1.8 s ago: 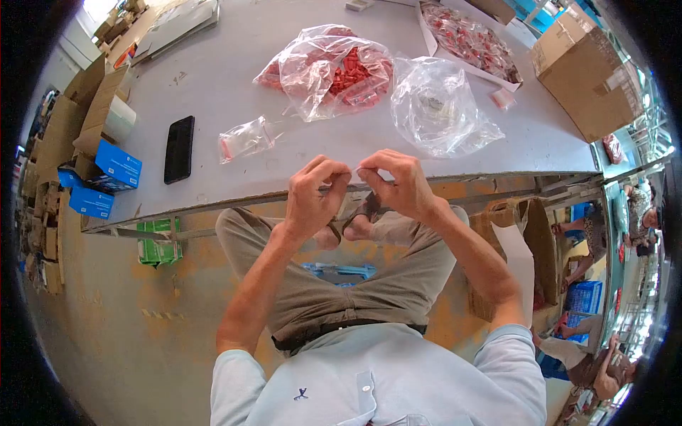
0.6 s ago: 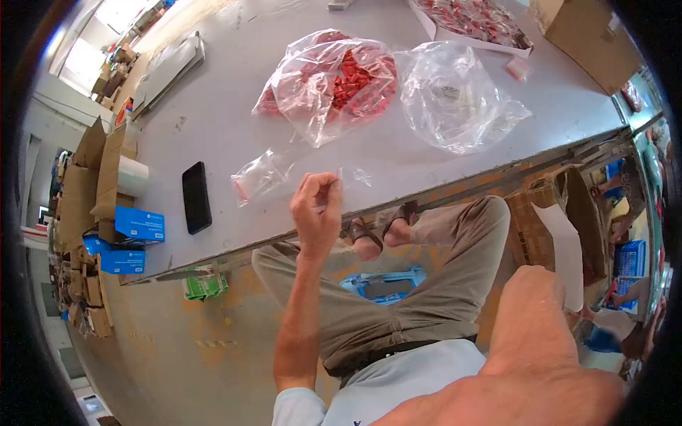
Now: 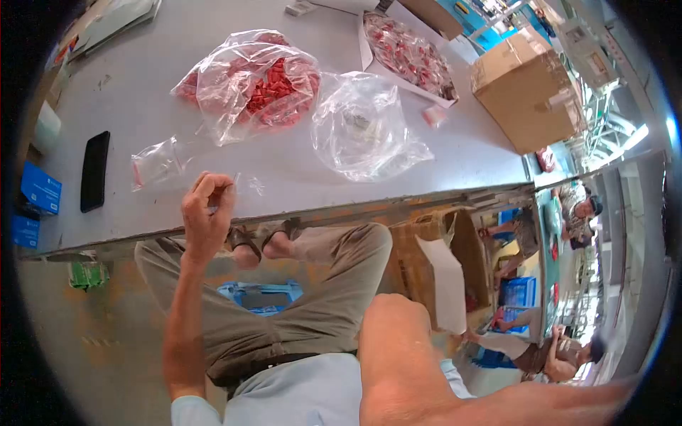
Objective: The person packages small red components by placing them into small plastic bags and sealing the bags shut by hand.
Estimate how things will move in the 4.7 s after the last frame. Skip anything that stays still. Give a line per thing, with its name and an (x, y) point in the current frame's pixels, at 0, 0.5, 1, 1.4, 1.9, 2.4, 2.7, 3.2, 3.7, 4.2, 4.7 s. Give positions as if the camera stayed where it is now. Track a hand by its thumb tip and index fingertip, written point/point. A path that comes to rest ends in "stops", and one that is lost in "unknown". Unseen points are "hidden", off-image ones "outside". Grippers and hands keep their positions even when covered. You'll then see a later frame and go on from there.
small clear zip bag: (249, 186) (247, 187) (250, 187) (248, 189) (237, 171) (244, 180) (246, 185) (259, 193) (263, 205) (267, 213) (265, 208)
left hand: (232, 188)/(231, 186) (226, 188)/(225, 187) (229, 191)/(227, 187) (223, 186)/(222, 186) (221, 177)/(221, 177) (236, 194)/(235, 190) (246, 202)/(243, 198) (249, 206)/(253, 204) (254, 209)/(255, 205) (257, 213)/(260, 211) (257, 214)/(260, 210)
right hand: (540, 414)/(523, 420) outside outside (539, 395)/(535, 385) (428, 307)/(456, 322) (245, 200)/(245, 192) (258, 198)/(254, 194) (266, 204)/(263, 202) (271, 203)/(269, 200) (271, 209)/(269, 207) (272, 208)/(272, 208)

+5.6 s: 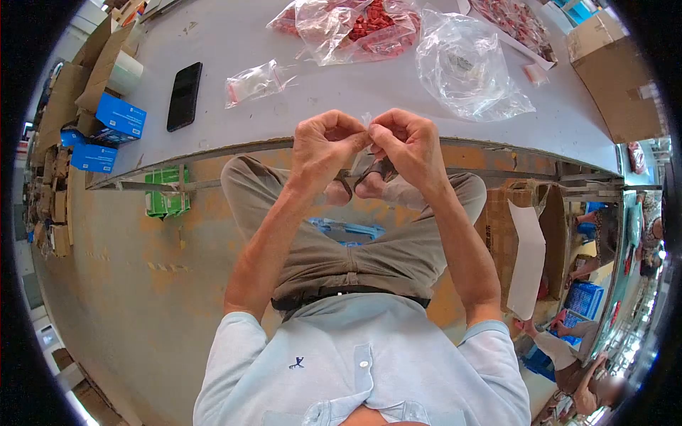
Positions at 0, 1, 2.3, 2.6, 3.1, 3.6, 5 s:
small clear zip bag: (367, 121) (368, 127) (367, 128) (369, 136) (371, 129) (377, 121) (379, 86)
left hand: (367, 134)/(363, 131) (367, 134)/(365, 133) (362, 135)/(359, 133) (364, 133)/(362, 134) (362, 129)/(356, 128) (367, 137)/(374, 128) (370, 96)/(369, 90)
right hand: (376, 129)/(372, 130) (379, 130)/(372, 127) (376, 132)/(372, 134) (375, 130)/(370, 132) (380, 131)/(385, 131) (384, 121)/(392, 124) (462, 56)/(464, 57)

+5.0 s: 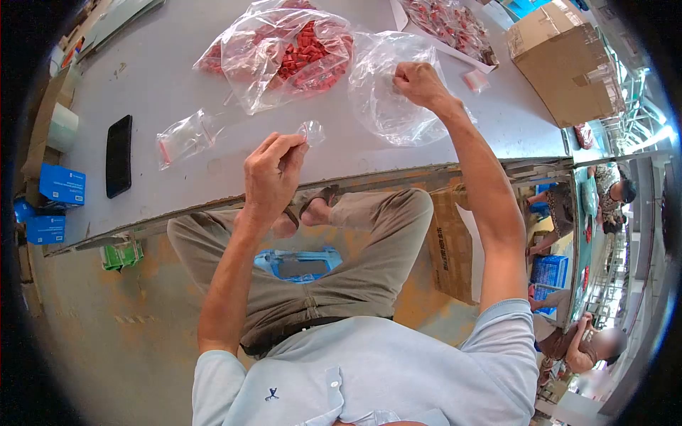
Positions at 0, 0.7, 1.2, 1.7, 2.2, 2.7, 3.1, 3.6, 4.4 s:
small clear zip bag: (311, 133) (299, 126) (295, 127) (295, 124) (294, 118) (295, 121) (296, 124) stops
thin metal pin: hidden (321, 121) (297, 133) hidden hidden hidden hidden hidden hidden
thin metal pin: hidden hidden hidden hidden hidden hidden (394, 69) (296, 129) hidden
left hand: (303, 146)/(302, 140) (289, 139)/(293, 132) (291, 152)/(294, 138) (284, 136)/(285, 130) (282, 129)/(283, 124) (285, 129)/(286, 122) (287, 136)/(287, 131) stops
right hand: (398, 79)/(400, 79) (328, 127)/(327, 131) (300, 130)/(303, 133) (367, 70)/(363, 72) (395, 79)/(391, 76) (395, 71)/(394, 65) (396, 71)/(394, 65) (302, 129)/(305, 113) (301, 64)/(299, 58)

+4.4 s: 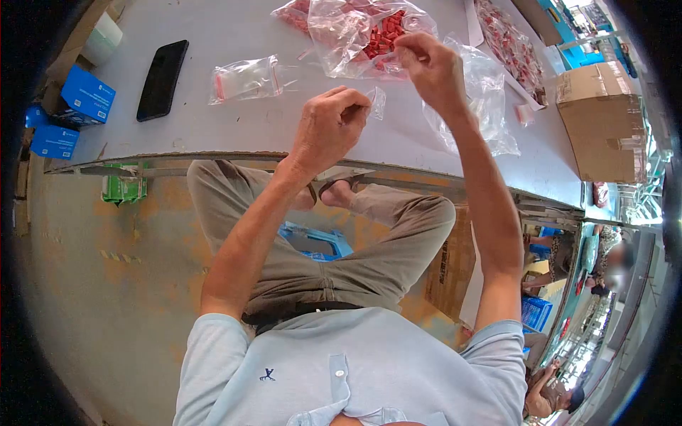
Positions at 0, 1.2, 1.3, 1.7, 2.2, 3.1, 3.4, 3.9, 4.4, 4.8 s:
small red plastic pieces: hidden (387, 84) (390, 93) (378, 95) hidden hidden hidden (376, 105) stops
right hand: (400, 47)/(398, 41) (393, 80)/(395, 76) (396, 90)/(400, 85) (382, 95)/(387, 93) (374, 98)/(386, 97) (378, 99)/(382, 93) (381, 102)/(380, 96) (391, 86)/(392, 86) (383, 97)/(385, 104) (389, 94)/(388, 105)

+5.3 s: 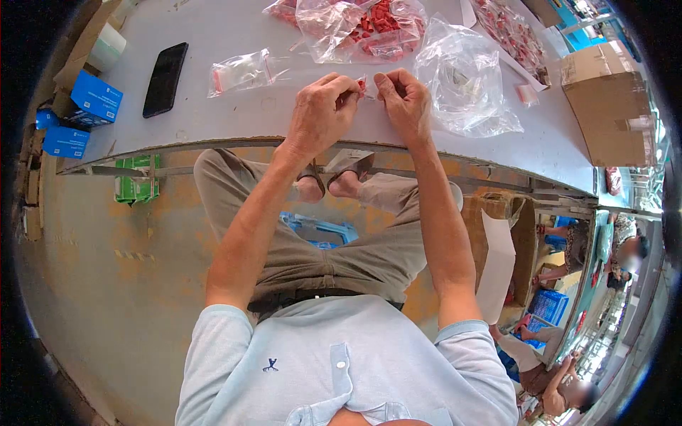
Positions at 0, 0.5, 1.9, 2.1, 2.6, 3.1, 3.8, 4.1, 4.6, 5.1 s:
small clear zip bag: (369, 88) (368, 88) (367, 89) (367, 89) (366, 88) (361, 78) (362, 79) (366, 90) (354, 96) (356, 105)
small red plastic pieces: (361, 84) (362, 84) (360, 85) (360, 85) (360, 85) (361, 82) (361, 79) (367, 95) (354, 101) (354, 110)
left hand: (354, 95)/(357, 90) (354, 94)/(357, 90) (354, 95)/(357, 89) (352, 93)/(356, 89) (354, 93)/(355, 89) (348, 84)/(349, 80) (339, 81)/(345, 75) (347, 92)/(352, 86) (347, 84)/(349, 83) (352, 91)/(351, 92)
right hand: (377, 74)/(379, 85) (377, 76)/(378, 86) (375, 77)/(379, 86) (376, 78)/(379, 86) (376, 78)/(379, 85) (383, 75)/(384, 83) (395, 65)/(395, 59) (367, 77)/(368, 77) (366, 82)/(364, 81) (367, 99)/(366, 94)

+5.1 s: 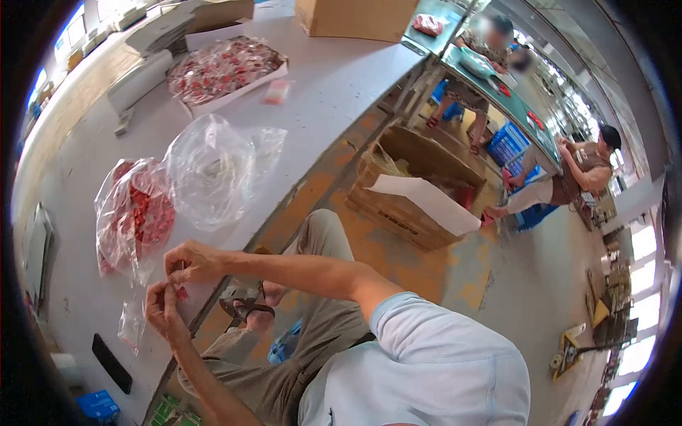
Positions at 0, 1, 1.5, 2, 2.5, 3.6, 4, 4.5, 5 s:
small clear zip bag: hidden hidden hidden (120, 303) (129, 302) (150, 309) (187, 305) (189, 306) (194, 314)
left hand: (168, 284)/(169, 284) (165, 284)/(166, 285) (161, 281)/(164, 284) (176, 325)/(167, 323) (154, 341)/(136, 334) (158, 330)/(137, 318) (183, 328)/(167, 317) (194, 311)/(190, 306) (193, 306)/(193, 309)
right hand: (175, 281)/(173, 277) (173, 280)/(172, 280) (146, 83)/(143, 84) (147, 293)/(141, 292) (154, 323)/(139, 312) (185, 322)/(163, 311) (207, 299)/(194, 302) (197, 298)/(190, 297) (194, 304)/(191, 293)

